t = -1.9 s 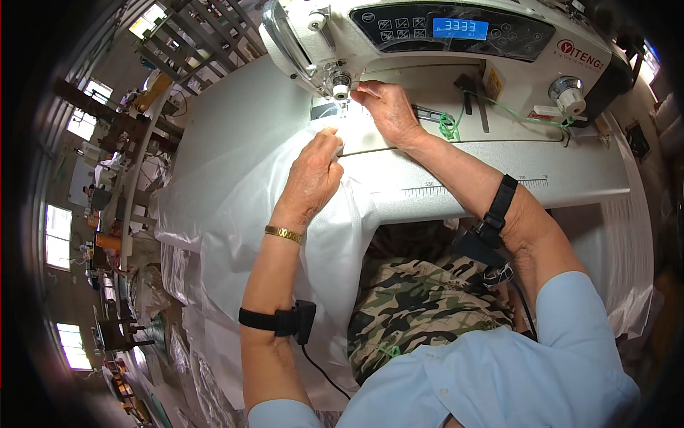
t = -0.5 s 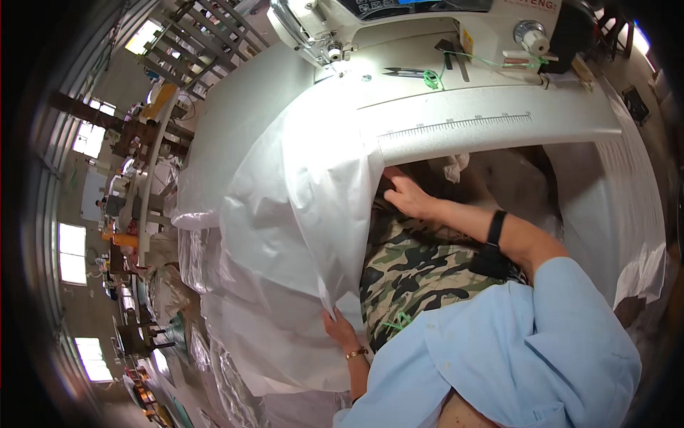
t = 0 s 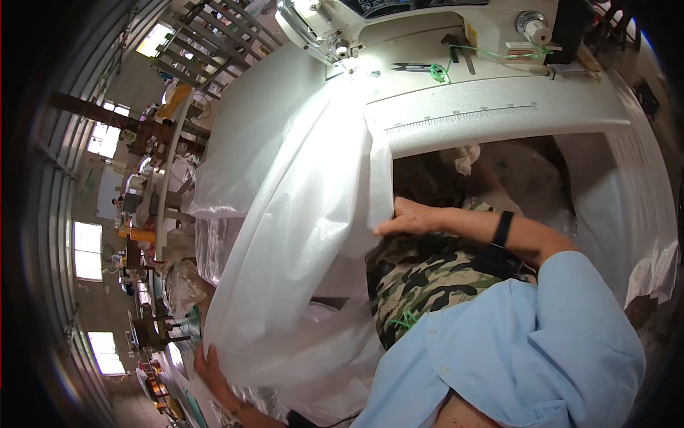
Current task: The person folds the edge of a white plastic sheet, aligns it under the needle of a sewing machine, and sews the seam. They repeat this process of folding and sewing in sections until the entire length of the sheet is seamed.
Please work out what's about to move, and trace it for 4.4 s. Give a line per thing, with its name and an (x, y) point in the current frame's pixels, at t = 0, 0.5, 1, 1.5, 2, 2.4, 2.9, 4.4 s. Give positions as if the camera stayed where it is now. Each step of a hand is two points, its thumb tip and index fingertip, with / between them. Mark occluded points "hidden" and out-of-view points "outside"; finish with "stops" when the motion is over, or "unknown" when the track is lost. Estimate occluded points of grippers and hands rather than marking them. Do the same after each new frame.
white plastic sheet: (299, 235) (330, 225) (336, 216) (323, 213) (328, 225) (328, 237) (329, 222) (329, 228)
left hand: (213, 346)/(210, 342) (251, 303)/(241, 296) (351, 255)/(339, 254) (286, 310)/(289, 315) (284, 303)/(283, 305) (275, 291)/(277, 295) (328, 288)/(331, 285) (367, 262)/(376, 265)
right hand: (376, 238)/(369, 228) (458, 213)/(459, 212) (440, 214)/(439, 184) (353, 247)/(349, 241) (327, 291)/(338, 290) (345, 297)/(345, 298) (346, 326)/(355, 316) (378, 281)/(379, 277)

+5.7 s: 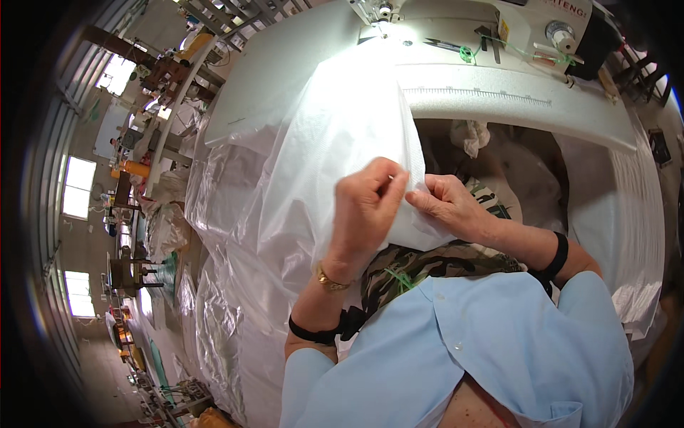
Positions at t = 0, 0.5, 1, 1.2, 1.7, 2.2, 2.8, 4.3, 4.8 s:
white plastic sheet: (326, 166) (320, 170) (319, 165) (327, 151) (297, 141) (305, 169) (299, 185) (324, 161) (319, 136)
left hand: (403, 176)/(398, 183) (400, 190)/(398, 196) (371, 188)/(369, 197) (315, 169)/(315, 173) (330, 200)/(330, 200) (365, 214)/(363, 210) (370, 207)/(356, 188) (392, 197)/(384, 204) (385, 159)/(374, 166)
right hand: (411, 197)/(419, 212) (403, 234)/(421, 229) (381, 255)/(387, 245) (367, 189)/(372, 163) (302, 236)/(294, 228) (372, 128)/(373, 119) (383, 137)/(380, 131) (382, 84)/(384, 63) (384, 84)/(386, 60)

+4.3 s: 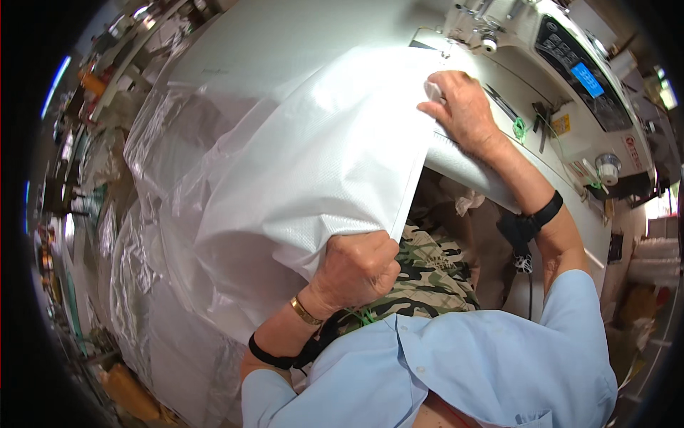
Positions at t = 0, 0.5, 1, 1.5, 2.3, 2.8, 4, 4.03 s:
white plastic sheet: (315, 177) (321, 142) (306, 114) (298, 115) (300, 150) (294, 144) (314, 178) (313, 181)
left hand: (387, 256)/(377, 263) (395, 210)/(382, 217) (423, 123)/(412, 125) (444, 90)/(440, 77) (194, 274)/(184, 281) (179, 207)/(166, 203) (201, 328)/(212, 312) (199, 333)/(212, 316)
right hand: (418, 108)/(432, 85) (421, 111)/(433, 82) (428, 108)/(432, 80) (442, 92)/(441, 79) (376, 196)/(387, 184) (410, 328)/(392, 322) (316, 283)/(291, 258) (311, 285)/(283, 257)

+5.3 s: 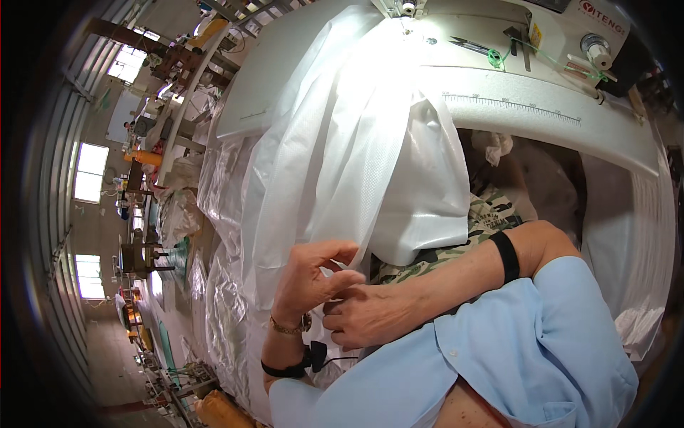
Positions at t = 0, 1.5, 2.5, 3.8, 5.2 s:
white plastic sheet: (342, 166) (340, 181) (353, 182) (329, 217) (310, 166)
left hand: (355, 264)/(350, 252) (369, 256)/(359, 257) (380, 246)/(378, 252) (399, 260)/(402, 257) (357, 266)/(359, 258)
right hand: (347, 346)/(352, 330) (400, 282)/(408, 282) (436, 229)/(445, 219) (411, 280)/(415, 273) (357, 200)/(348, 188)

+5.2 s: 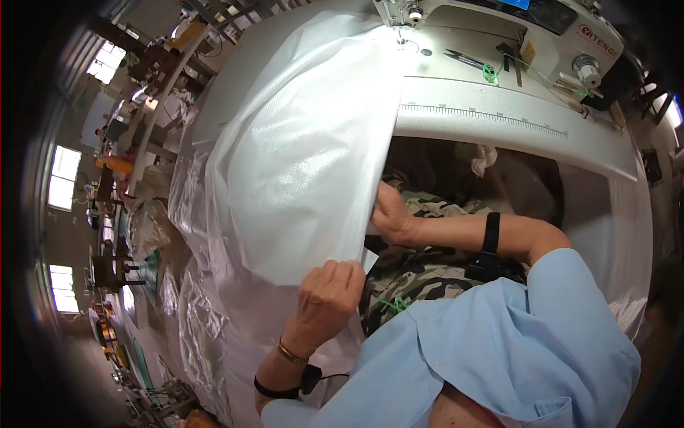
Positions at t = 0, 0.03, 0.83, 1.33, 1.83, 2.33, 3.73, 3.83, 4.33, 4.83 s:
white plastic sheet: (299, 177) (300, 178) (299, 216) (300, 230) (295, 229) (301, 225) (318, 158) (321, 151) (318, 135) (308, 107)
left hand: (354, 283)/(357, 274) (358, 283)/(361, 274) (362, 263)/(363, 258) (372, 261)/(365, 240) (367, 247)/(362, 240) (363, 255)/(363, 229) (381, 263)/(387, 245) (385, 260)/(391, 246) (390, 201)/(380, 205) (400, 115)/(390, 120)
right hand: (346, 213)/(336, 201) (340, 214)/(330, 201) (374, 214)/(379, 207) (376, 212)/(376, 205) (380, 220)/(382, 208) (373, 221)/(377, 208) (392, 101)/(397, 74) (394, 98)/(404, 75) (397, 94)/(408, 75) (402, 89)/(405, 69)

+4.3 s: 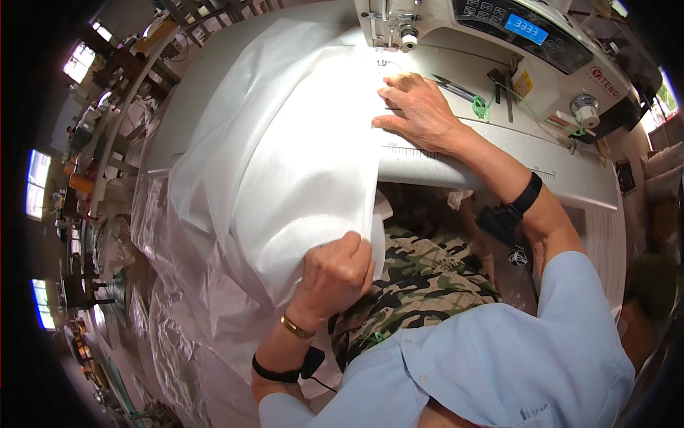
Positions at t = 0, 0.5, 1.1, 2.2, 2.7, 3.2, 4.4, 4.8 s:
white plastic sheet: (283, 177) (272, 142) (254, 152) (283, 206) (286, 196) (288, 210) (317, 225) (312, 224)
left hand: (366, 254)/(356, 261) (377, 154)/(365, 160) (399, 161)/(372, 123) (193, 352)/(219, 307) (268, 323)/(282, 319) (263, 331)/(276, 325) (341, 284)/(347, 274) (353, 278)/(346, 260)
right hand: (374, 125)/(386, 101) (380, 120)/(384, 94) (388, 98)/(389, 82) (403, 179)/(403, 170) (438, 240)/(431, 255) (341, 277)/(346, 292) (391, 243)/(390, 240) (392, 290)/(371, 279)

